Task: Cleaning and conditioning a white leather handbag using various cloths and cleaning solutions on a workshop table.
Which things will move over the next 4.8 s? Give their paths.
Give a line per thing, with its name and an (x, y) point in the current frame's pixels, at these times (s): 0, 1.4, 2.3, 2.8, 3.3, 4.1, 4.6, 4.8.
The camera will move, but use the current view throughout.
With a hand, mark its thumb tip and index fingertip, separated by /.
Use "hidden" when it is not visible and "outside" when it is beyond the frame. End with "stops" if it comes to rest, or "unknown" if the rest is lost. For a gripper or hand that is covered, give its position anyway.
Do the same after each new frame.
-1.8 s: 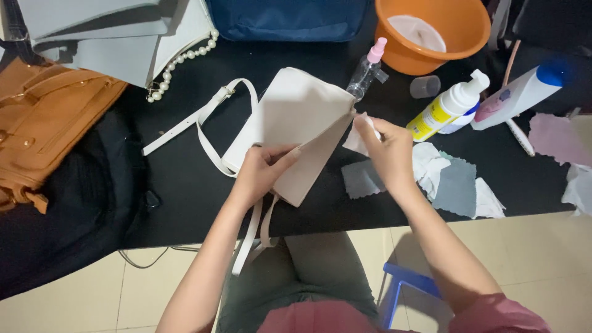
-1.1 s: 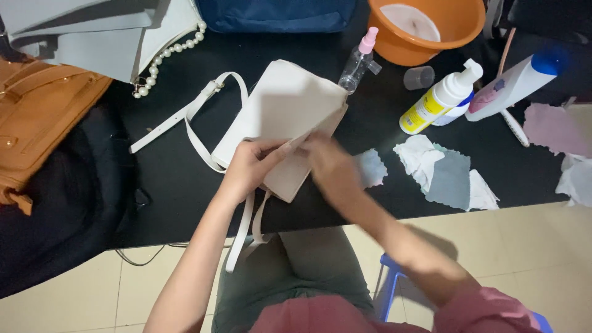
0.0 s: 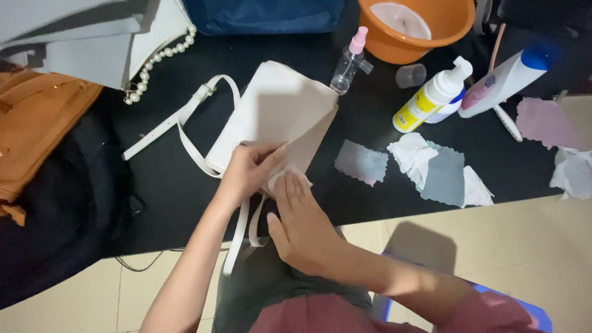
small white wiping cloth: (287, 179) (314, 144) (290, 177) (289, 168) (289, 160) (268, 173) (276, 168) (323, 127)
left hand: (286, 151)/(291, 145) (286, 150)/(290, 144) (287, 147)/(291, 142) (283, 151)/(289, 146) (287, 149)/(298, 151) (279, 145)/(290, 154) (278, 148)/(289, 163) (276, 147)/(286, 160)
right hand: (269, 216)/(274, 181) (312, 138)/(315, 135) (293, 173)/(294, 172) (297, 159)/(301, 165) (267, 177)/(289, 149) (258, 218)/(254, 209) (247, 206)/(256, 179) (293, 137)/(313, 116)

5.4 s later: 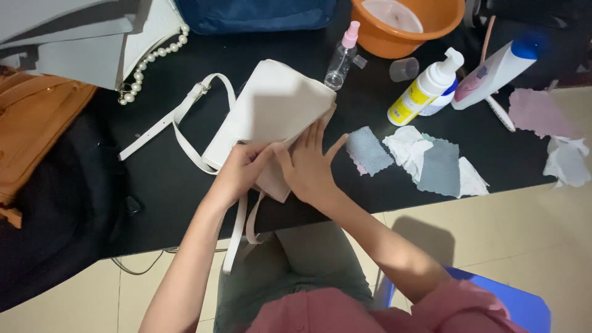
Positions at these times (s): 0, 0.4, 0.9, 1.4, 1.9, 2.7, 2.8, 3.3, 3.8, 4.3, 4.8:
small white wiping cloth: (316, 123) (274, 175) (286, 149) (287, 157) (303, 141) (293, 154) (293, 149) (306, 116) (310, 106) (316, 105) (310, 123)
left hand: (274, 147)/(285, 153) (278, 148)/(289, 143) (278, 142)/(290, 149) (279, 148)/(290, 146) (278, 152)/(290, 140) (283, 159)/(292, 140) (284, 164)/(295, 141) (274, 157)/(289, 133) (276, 159)/(288, 136) (273, 156)/(288, 137) (280, 157)/(295, 142)
right hand: (274, 145)/(305, 120) (234, 239)/(267, 181) (247, 188)/(281, 150) (235, 207)/(276, 161) (263, 176)/(291, 140) (265, 195)/(279, 160) (264, 186)/(274, 160) (311, 134)/(299, 121) (295, 125)/(294, 106) (298, 123)/(303, 109) (303, 159)/(304, 160)

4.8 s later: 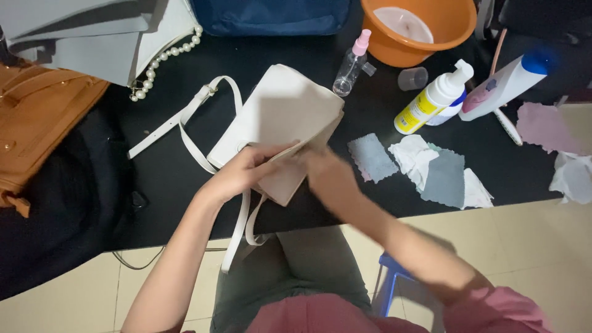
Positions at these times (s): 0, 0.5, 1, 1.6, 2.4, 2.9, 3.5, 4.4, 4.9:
small white wiping cloth: (315, 127) (308, 146) (301, 165) (299, 165) (311, 156) (311, 150) (332, 129) (286, 181) (295, 187)
right hand: (307, 163)/(308, 164) (282, 194)/(295, 163) (264, 209)/(286, 169) (276, 207)/(283, 169) (290, 195)/(292, 160) (289, 193)/(293, 159) (295, 155)/(311, 130) (267, 230)/(268, 190) (290, 222)/(281, 199)

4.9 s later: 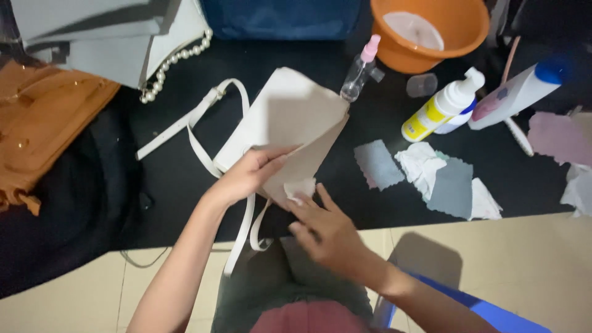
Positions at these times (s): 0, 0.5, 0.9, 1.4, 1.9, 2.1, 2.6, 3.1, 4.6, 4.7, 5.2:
small white wiping cloth: (300, 191) (368, 94) (407, 38) (406, 29) (411, 37) (413, 40) (417, 23) (421, 4) stops
right hand: (294, 225)/(286, 202) (436, 17)/(441, 29) (404, 41)/(400, 36) (390, 30)/(399, 47) (385, 25)/(401, 51) (394, 23)/(409, 34) (390, 26)/(395, 52) (414, 2)/(426, 43) (421, 12)/(425, 1) (417, 10)/(423, 6) outside

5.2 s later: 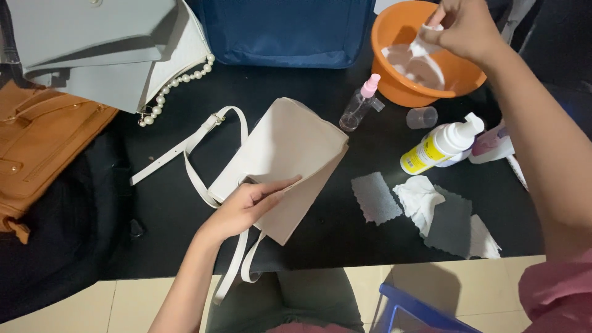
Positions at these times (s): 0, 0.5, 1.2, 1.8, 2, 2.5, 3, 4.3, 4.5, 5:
small white wiping cloth: (426, 39) (444, 15) (340, 184) (337, 170) (292, 210) (322, 188) (350, 168) (283, 224) (330, 172) (336, 170)
left hand: (282, 195)/(298, 181) (281, 194)/(299, 181) (277, 198)/(291, 177) (284, 196)/(298, 181) (286, 196)/(300, 181) (281, 199)/(300, 184) (282, 195)/(297, 178) (274, 200)/(295, 179) stops
right hand: (420, 31)/(426, 31) outside/(435, 2) (342, 178)/(353, 203) (329, 186)/(332, 170) (286, 239)/(282, 213) (283, 257)/(270, 223) (341, 190)/(348, 172) (280, 254)/(271, 228) (317, 198)/(316, 172) (306, 193)/(314, 165)

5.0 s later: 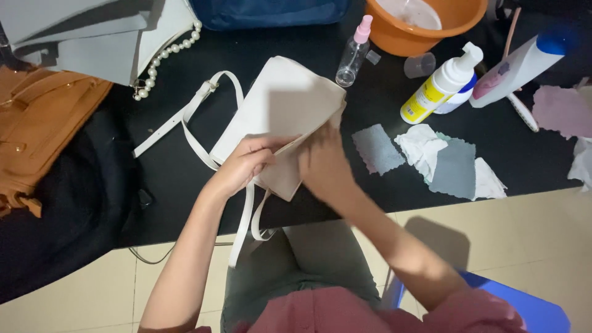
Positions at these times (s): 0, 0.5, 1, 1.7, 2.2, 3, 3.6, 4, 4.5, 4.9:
small white wiping cloth: (331, 122) (330, 126) (310, 147) (295, 160) (332, 102) (334, 96) (291, 185) (296, 164) (284, 178) (302, 159)
right hand: (303, 149)/(308, 120) (300, 158)/(313, 136) (277, 183)/(295, 151) (276, 198)/(276, 165) (328, 131)/(330, 107) (312, 107)/(337, 79) (272, 218)/(280, 184) (277, 188)/(276, 170) (281, 213)/(273, 195) (295, 188)/(293, 183)

